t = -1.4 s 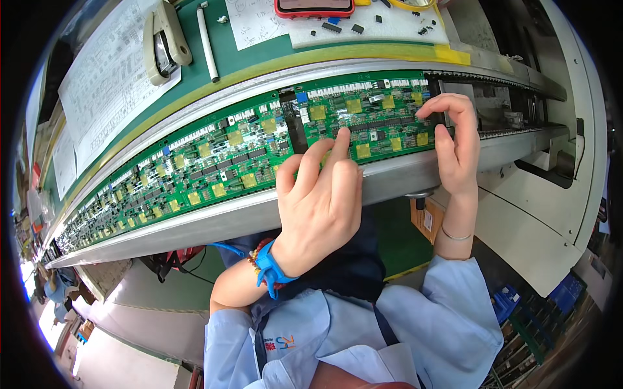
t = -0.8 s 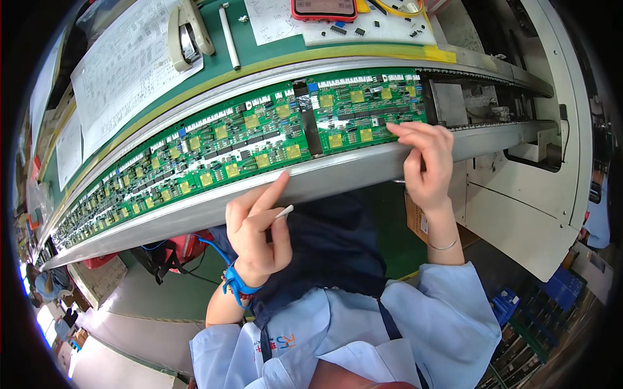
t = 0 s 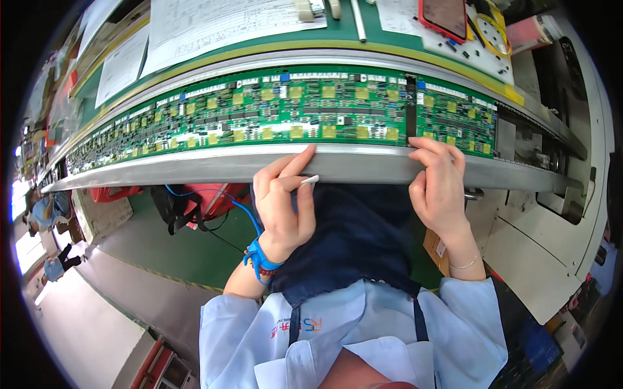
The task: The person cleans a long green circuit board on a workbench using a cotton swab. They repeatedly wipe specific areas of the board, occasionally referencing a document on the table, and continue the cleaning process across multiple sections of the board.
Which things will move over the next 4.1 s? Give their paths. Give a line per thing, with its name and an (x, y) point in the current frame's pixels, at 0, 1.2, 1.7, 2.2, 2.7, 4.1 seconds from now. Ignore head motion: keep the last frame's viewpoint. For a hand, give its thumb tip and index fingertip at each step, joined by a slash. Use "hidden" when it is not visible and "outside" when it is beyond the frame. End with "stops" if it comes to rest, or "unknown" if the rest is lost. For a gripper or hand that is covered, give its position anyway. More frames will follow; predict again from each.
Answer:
small white swab-like tool: (310, 181) (403, 168) (406, 165) (404, 167) (372, 166) hidden
green circuit board: (343, 109) (401, 111) stops
left hand: (304, 178)/(301, 182) (395, 171)/(397, 149) (397, 168)/(396, 158) (395, 171)/(394, 161) (365, 168)/(364, 165) (373, 165)/(371, 159)
right hand: (419, 176)/(413, 152) (420, 150)/(424, 137) (422, 148)/(424, 139) (425, 149)/(425, 136) (414, 154)/(404, 141) (414, 163)/(405, 156)

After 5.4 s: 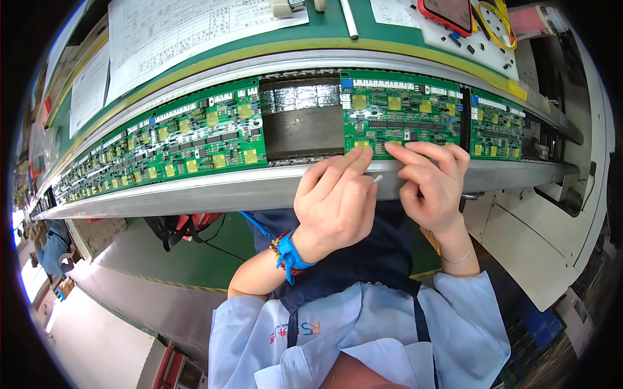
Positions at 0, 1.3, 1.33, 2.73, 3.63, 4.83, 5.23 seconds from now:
small white swab-like tool: (377, 180) hidden hidden (371, 202) (364, 192) (353, 199) (349, 197)
green circuit board: (402, 115) (403, 115) (405, 115) (415, 117) stops
left hand: (369, 181)/(366, 180) (379, 158)/(382, 158) (380, 157)/(382, 157) (367, 200)/(361, 196) (355, 187)/(359, 187) (349, 197)/(349, 190) (349, 196)/(345, 192)
right hand: (408, 175)/(406, 173) (456, 166)/(455, 161) (459, 164)/(458, 158) (463, 157)/(464, 149) (540, 347)/(498, 327) (513, 198)/(512, 193) (460, 160)/(457, 155)

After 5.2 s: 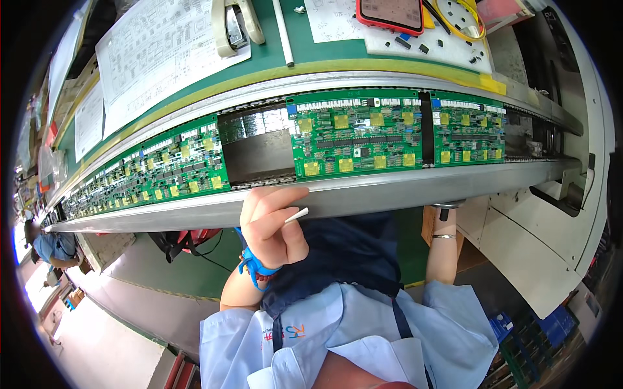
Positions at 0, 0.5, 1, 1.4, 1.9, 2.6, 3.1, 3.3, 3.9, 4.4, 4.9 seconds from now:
small white swab-like tool: (297, 215) (295, 213) (296, 204) (303, 200) (301, 188) (291, 179) (288, 206) (273, 228) (178, 214) (194, 202) (245, 200)
green circuit board: (356, 133) (356, 133) (356, 133) (356, 133) (356, 133) (356, 133) (356, 133) (356, 133) (402, 129) (446, 124) (446, 124)
green circuit board: (183, 160) (183, 160) (183, 160) (183, 160) (183, 160) (183, 160) (183, 160) (183, 160) (188, 158) (211, 155) (271, 141)
left hand: (296, 214)/(295, 211) (294, 212)/(290, 208) (294, 202)/(286, 199) (298, 203)/(288, 197) (295, 187)/(291, 188) (281, 178)/(278, 182) (284, 200)/(278, 201) (269, 222)/(262, 223) (168, 213)/(173, 212) (191, 200)/(190, 204) (242, 202)/(237, 204)
right hand: (451, 165)/(448, 159) (465, 176)/(462, 171) (442, 143)/(448, 121) (429, 141)/(426, 113) (426, 148)/(420, 114) (400, 149)/(386, 106) (344, 178)/(324, 157) (317, 194)/(295, 171) (358, 167)/(345, 146) (385, 158)/(383, 136) (304, 179)/(301, 162)

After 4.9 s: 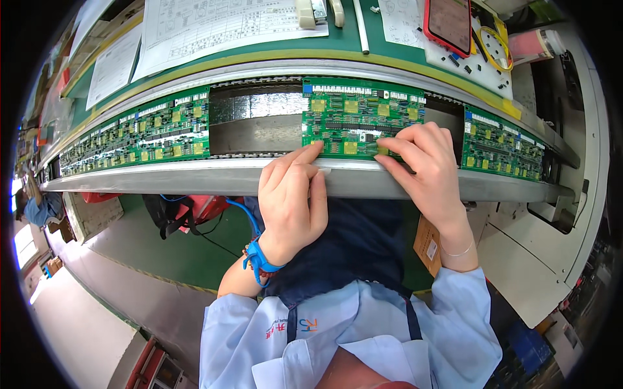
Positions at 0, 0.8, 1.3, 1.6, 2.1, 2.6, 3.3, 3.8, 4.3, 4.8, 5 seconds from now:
small white swab-like tool: (324, 171) (346, 174) (348, 178) (344, 173) (328, 161) (321, 161) (318, 160) (309, 139) (318, 144) (294, 150) (294, 165)
left hand: (318, 173)/(316, 173) (336, 176)/(336, 173) (340, 179)/(339, 172) (337, 180)/(332, 176) (322, 165)/(311, 163) (317, 164)/(308, 160) (313, 164)/(306, 160) (306, 145)/(299, 143) (311, 146)/(305, 143) (284, 151)/(279, 153) (286, 162)/(280, 164)
right hand: (383, 161)/(387, 145) (362, 188)/(365, 165) (352, 187)/(360, 177) (351, 184)/(357, 174) (390, 115)/(398, 114) (383, 107)/(394, 104) (381, 125)/(377, 109) (386, 126)/(382, 106) (384, 126)/(380, 108) (425, 125)/(423, 107) (447, 144)/(450, 130)

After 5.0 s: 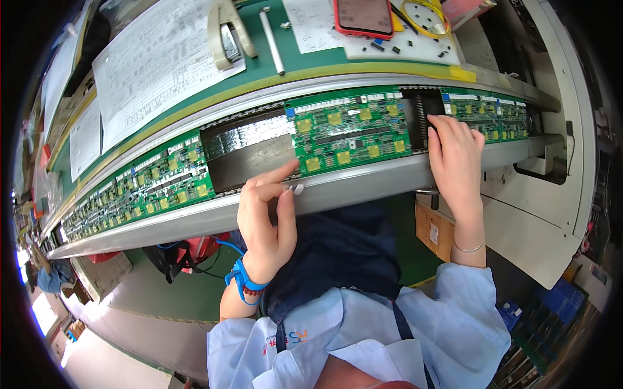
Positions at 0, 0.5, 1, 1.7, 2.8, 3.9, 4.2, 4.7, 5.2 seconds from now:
small white swab-like tool: (296, 189) (286, 191) (285, 191) (294, 192) (299, 194) (296, 173) (292, 184) (145, 85) (142, 122)
green circuit board: (514, 119) (522, 120) (539, 119) hidden hidden hidden hidden hidden hidden
green circuit board: (474, 117) (481, 114) (515, 114) (540, 117) hidden hidden hidden hidden hidden
large printed diagram sheet: (164, 66) (164, 66) (164, 66) (164, 66) (164, 66) (164, 66) (164, 66) (156, 62) (132, 74)
left hand: (287, 188)/(283, 191) (276, 190)/(274, 185) (280, 192)/(274, 188) (289, 194)/(281, 191) (293, 192)/(287, 192) (287, 174)/(285, 173) (285, 183)/(281, 182) (148, 77)/(148, 76) (128, 103)/(133, 108)
right hand: (431, 132)/(431, 118) (436, 129)/(444, 119) (481, 118)/(490, 109) (502, 104)/(504, 93) (393, 121)/(378, 100) (394, 120)/(380, 103) (396, 119)/(382, 102) (419, 112)/(410, 96) (424, 127)/(415, 116)

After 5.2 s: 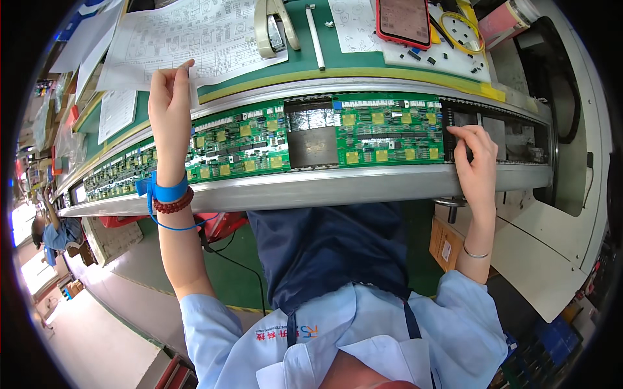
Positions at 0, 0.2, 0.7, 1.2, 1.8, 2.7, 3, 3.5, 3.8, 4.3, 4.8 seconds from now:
small white swab-like tool: (193, 92) (186, 90) (196, 92) (177, 104) (161, 111) (150, 112) stops
large printed diagram sheet: (190, 44) (195, 48) (206, 44) (207, 43) (205, 53) stops
left hand: (182, 70)/(185, 77) (173, 77)/(183, 79) (182, 79)/(193, 81) (167, 91)/(173, 96) (150, 100)/(160, 103) (143, 97)/(155, 96) unknown
right hand: (460, 142)/(453, 131) (455, 144)/(450, 134) (450, 144)/(444, 136) (444, 143)/(435, 135) (449, 144)/(440, 127) (384, 197)/(377, 179) (399, 170)/(400, 157) (399, 166)/(400, 159) (402, 166)/(403, 160) (411, 169)/(416, 160) (350, 206)/(348, 192)

